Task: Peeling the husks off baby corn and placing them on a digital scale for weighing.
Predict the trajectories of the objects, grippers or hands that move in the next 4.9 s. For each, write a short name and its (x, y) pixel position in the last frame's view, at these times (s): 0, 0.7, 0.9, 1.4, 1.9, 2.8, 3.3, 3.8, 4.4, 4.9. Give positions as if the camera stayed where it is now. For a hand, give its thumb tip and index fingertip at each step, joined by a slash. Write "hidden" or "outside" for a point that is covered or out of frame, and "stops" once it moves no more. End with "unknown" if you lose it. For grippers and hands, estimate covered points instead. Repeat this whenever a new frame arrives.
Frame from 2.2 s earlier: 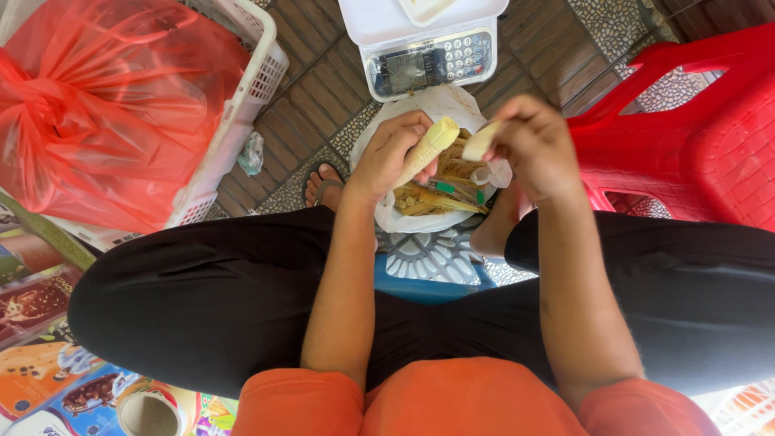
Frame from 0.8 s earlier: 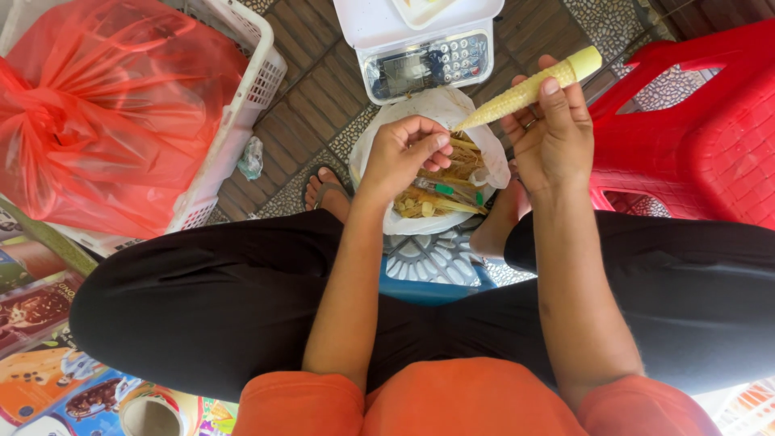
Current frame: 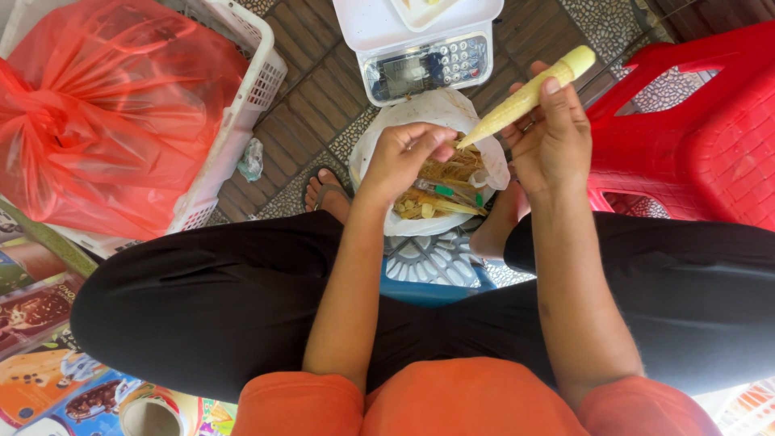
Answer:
large peeled baby corn: (528, 96) (514, 102) (512, 102) (515, 101) (516, 101) (517, 102) (519, 103) (501, 110) (466, 96) (449, 133)
left hand: (441, 133)/(454, 133) (441, 145)/(448, 140) (450, 154)/(450, 149) (457, 160)/(452, 155) (462, 158)/(460, 147) (457, 164)/(457, 156) (445, 194)/(442, 159) (442, 140)/(455, 118) (441, 132)/(452, 122) (432, 144)/(433, 135)
right hand: (552, 82)/(539, 68) (536, 87)/(523, 75) (532, 88)/(521, 74) (537, 86)/(526, 75) (540, 86)/(528, 75) (538, 86)/(527, 77) (541, 87)/(530, 77) (517, 96)/(509, 85) (456, 141)/(455, 139) (480, 133)/(477, 112)

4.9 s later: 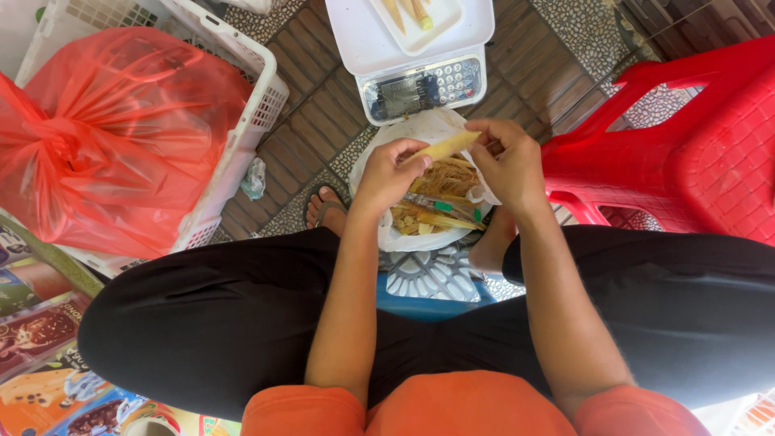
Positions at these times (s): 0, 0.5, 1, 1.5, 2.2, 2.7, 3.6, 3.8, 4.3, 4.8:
large peeled baby corn: (444, 148) (438, 164) (462, 168) (458, 169) (456, 173) (456, 173) (441, 100) (461, 63) (465, 40) (462, 30)
left hand: (429, 158)/(429, 149) (435, 164)/(434, 160) (315, 110)/(317, 99) (331, 116)/(300, 110) (344, 118)/(305, 106) (352, 118)/(313, 105) (293, 94)/(302, 94) (332, 49)/(329, 47) (400, 28)/(395, 46) (404, 40)/(403, 48)
right hand: (474, 148)/(471, 127) (443, 183)/(443, 165) (452, 168)/(459, 156) (447, 169)/(456, 158) (446, 170)/(453, 158) (446, 170)/(454, 158) (435, 88)/(434, 86) (456, 56)/(456, 53) (455, 52)/(467, 37) (448, 50)/(463, 35)

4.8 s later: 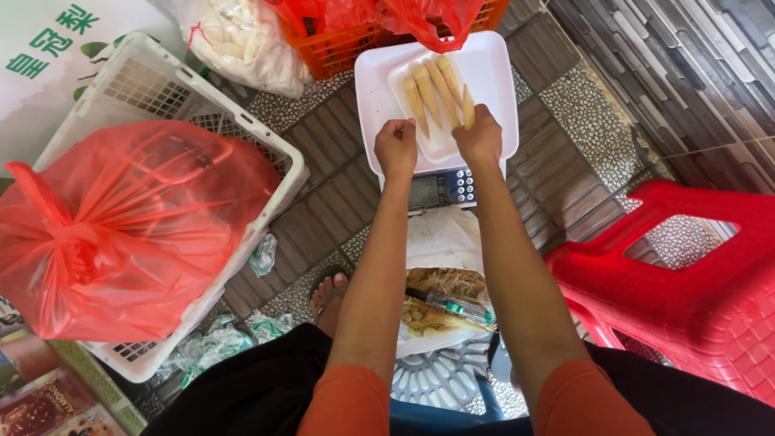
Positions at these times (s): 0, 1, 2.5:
large peeled baby corn: (469, 115) (456, 147) (448, 145)
right hand: (455, 132)/(470, 119) (437, 143)/(440, 134) (433, 137)/(434, 132)

